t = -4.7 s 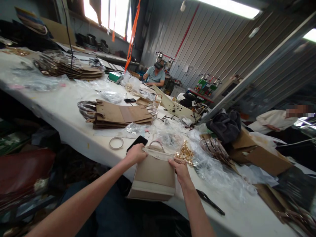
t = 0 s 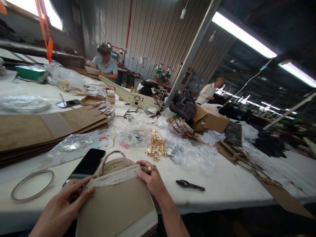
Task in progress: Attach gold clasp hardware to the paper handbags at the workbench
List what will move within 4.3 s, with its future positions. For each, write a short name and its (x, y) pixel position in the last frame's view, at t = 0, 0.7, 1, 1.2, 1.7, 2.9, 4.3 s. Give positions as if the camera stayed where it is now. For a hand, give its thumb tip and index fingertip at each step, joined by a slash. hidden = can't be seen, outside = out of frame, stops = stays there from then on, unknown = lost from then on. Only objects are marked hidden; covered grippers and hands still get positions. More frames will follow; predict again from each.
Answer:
beige handbag: (118, 204) (117, 206) (117, 206) (118, 208) (117, 209) (118, 210) (110, 220)
small metal clasp plate: hidden hidden hidden hidden hidden (188, 151) (115, 200)
left hand: (95, 186)/(95, 179) (95, 187)/(95, 178) (95, 186)/(94, 178) (95, 188)/(94, 178) (95, 188)/(95, 178) (95, 188)/(95, 178) (109, 181)/(108, 180)
right hand: (137, 172)/(137, 165) (162, 161)/(166, 151) (187, 150)/(185, 151) (177, 155)/(178, 156) (172, 154)/(175, 153) (188, 150)/(187, 151) (122, 199)/(120, 201)

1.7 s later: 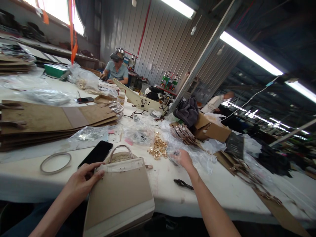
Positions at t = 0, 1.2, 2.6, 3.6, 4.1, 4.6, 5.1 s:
beige handbag: (121, 192) (121, 193) (115, 198) (113, 203) (116, 203) stops
small metal clasp plate: hidden (187, 153) (121, 182) (119, 187) (123, 173) (120, 171) (118, 172)
left hand: (106, 170)/(104, 165) (105, 170)/(103, 164) (116, 168)/(114, 167) (113, 176)/(117, 174) (112, 179)/(115, 173) (114, 180)/(114, 169) (113, 178)/(116, 172)
right hand: (172, 155)/(175, 155) (187, 152)/(186, 153) (127, 182)/(125, 184) (124, 186)/(122, 187) (122, 177)/(123, 172) (122, 173)/(119, 175) (122, 173)/(120, 177)

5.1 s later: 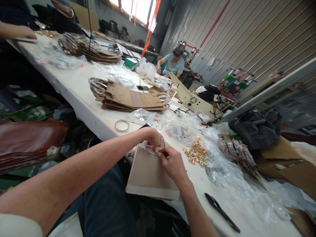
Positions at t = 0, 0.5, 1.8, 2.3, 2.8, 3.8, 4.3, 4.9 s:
black pliers: (222, 212) (222, 212) (222, 212) (222, 212) (222, 212) (224, 198) (209, 185) (173, 153)
left hand: (153, 153)/(156, 150) (153, 154)/(156, 154) (155, 158)/(155, 152) (154, 158)/(155, 154) (157, 159)/(158, 153) (152, 157)/(156, 153) stops
right hand: (161, 153)/(159, 155) (164, 159)/(156, 156) (164, 158)/(157, 157) (163, 159)/(156, 158) (163, 159)/(156, 155) (233, 196)/(226, 191) (213, 168)/(215, 186) (182, 140)/(176, 156)

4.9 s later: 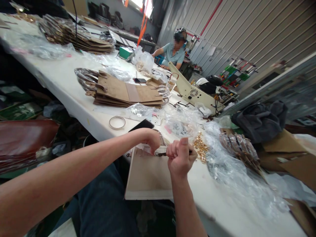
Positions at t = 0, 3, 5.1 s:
black pliers: (174, 153) (165, 147) (167, 155)
right hand: (185, 139)/(178, 156) (173, 116)/(172, 134) (180, 133)/(173, 151)

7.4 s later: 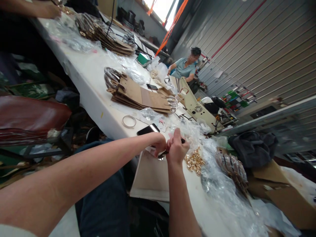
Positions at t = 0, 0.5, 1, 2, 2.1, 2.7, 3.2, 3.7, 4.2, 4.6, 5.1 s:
beige handbag: (153, 176) (151, 175) (153, 175) (156, 175) (157, 175) (158, 176) (158, 175) (158, 172) (156, 171) stops
black pliers: (169, 149) (181, 163) (190, 164) (198, 177) (193, 176) (218, 201) stops
small metal clasp plate: (160, 157) (158, 157) (161, 157) (162, 156) (162, 156) (163, 156) (162, 156) (162, 152) (163, 150) stops
left hand: (158, 158)/(164, 156) (154, 159)/(158, 155) (155, 158)/(157, 154) unknown
right hand: (179, 128)/(174, 144) (185, 142)/(174, 156) (195, 143)/(183, 157) (187, 166)/(189, 180) (184, 166)/(185, 177) (178, 156)/(175, 152) (176, 156)/(174, 154) (177, 154)/(175, 150) (177, 153)/(176, 147) stops

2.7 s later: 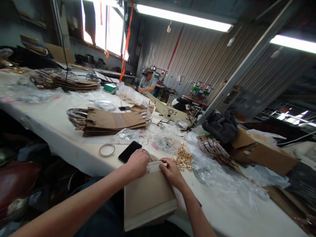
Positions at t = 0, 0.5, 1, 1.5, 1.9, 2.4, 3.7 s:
beige handbag: (148, 194) (149, 193) (147, 190) (146, 189) (145, 187) (145, 187) (147, 184)
small metal clasp plate: (148, 170) (147, 171) (146, 167) stops
left hand: (145, 170)/(147, 167) (130, 174)/(130, 170) (132, 167)/(131, 165) (135, 163)/(132, 164) (135, 162)/(134, 161) (133, 161)/(134, 160) (130, 161)/(134, 160)

